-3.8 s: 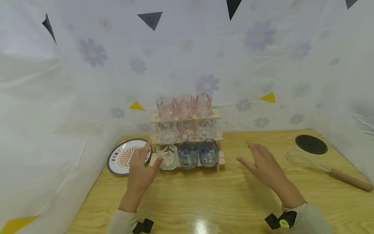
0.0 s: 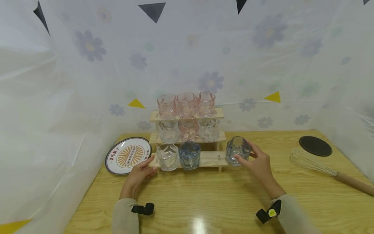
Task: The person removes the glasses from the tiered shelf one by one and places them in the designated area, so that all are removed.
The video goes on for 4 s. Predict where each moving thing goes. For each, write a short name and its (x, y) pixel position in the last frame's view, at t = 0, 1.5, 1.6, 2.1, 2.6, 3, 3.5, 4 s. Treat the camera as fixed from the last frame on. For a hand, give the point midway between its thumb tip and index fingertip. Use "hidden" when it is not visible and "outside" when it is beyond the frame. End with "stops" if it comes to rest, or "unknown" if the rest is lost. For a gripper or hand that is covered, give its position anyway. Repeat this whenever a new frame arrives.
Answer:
blue faceted glass: (238, 151) (234, 132) stops
right hand: (242, 149) (237, 127) (235, 128) (235, 128) (237, 129) (242, 131) (242, 141) (224, 152)

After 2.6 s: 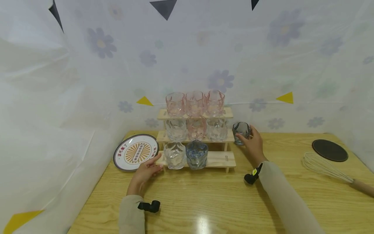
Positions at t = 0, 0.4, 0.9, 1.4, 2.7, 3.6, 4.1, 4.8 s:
blue faceted glass: (197, 155) (197, 155) (197, 155) (197, 155) (197, 154) (204, 157) (225, 159) (262, 147)
right hand: (245, 129) (250, 132) (251, 143) (232, 153) (198, 149) (206, 153) (227, 154) (266, 141)

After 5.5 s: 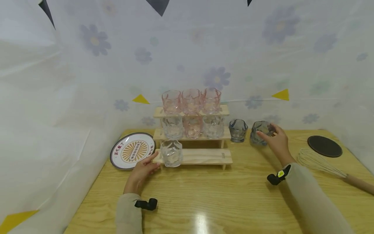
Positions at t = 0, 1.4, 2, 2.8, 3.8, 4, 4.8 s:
right hand: (267, 127) (260, 124) (264, 126) (249, 144) (193, 158) (184, 157) (172, 147)

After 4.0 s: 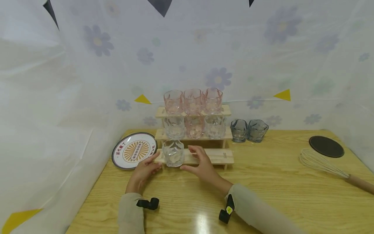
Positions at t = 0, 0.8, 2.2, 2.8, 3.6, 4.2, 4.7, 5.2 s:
clear faceted glass: (174, 153) (174, 153) (208, 159) (251, 149) (284, 134) (281, 130) (277, 133) (277, 133)
right hand: (186, 157) (174, 147) (210, 155) (255, 144) (288, 128) (284, 125) stops

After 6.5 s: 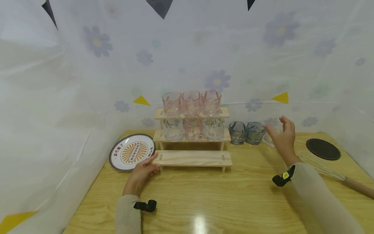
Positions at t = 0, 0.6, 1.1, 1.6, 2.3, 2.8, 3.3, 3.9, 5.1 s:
clear faceted glass: (213, 129) (213, 129) (213, 129) (213, 129) (214, 130) (233, 134) (247, 139) (241, 146) (239, 145)
right hand: (274, 121) (242, 124) (222, 122) (216, 121) (218, 122) (237, 127) (252, 132) (246, 140) (243, 140)

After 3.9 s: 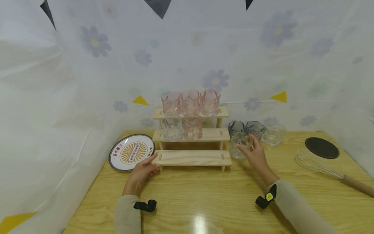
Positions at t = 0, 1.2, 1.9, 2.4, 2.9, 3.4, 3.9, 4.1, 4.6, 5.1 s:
pink faceted glass: (192, 128) (192, 128) (192, 128) (192, 128) (192, 128) (192, 128) (192, 128) (192, 128) (193, 128) (206, 132)
right hand: (245, 139) (243, 140) (247, 134) (235, 129) (212, 124) (198, 121) (193, 120) (193, 120) (196, 121) (207, 125)

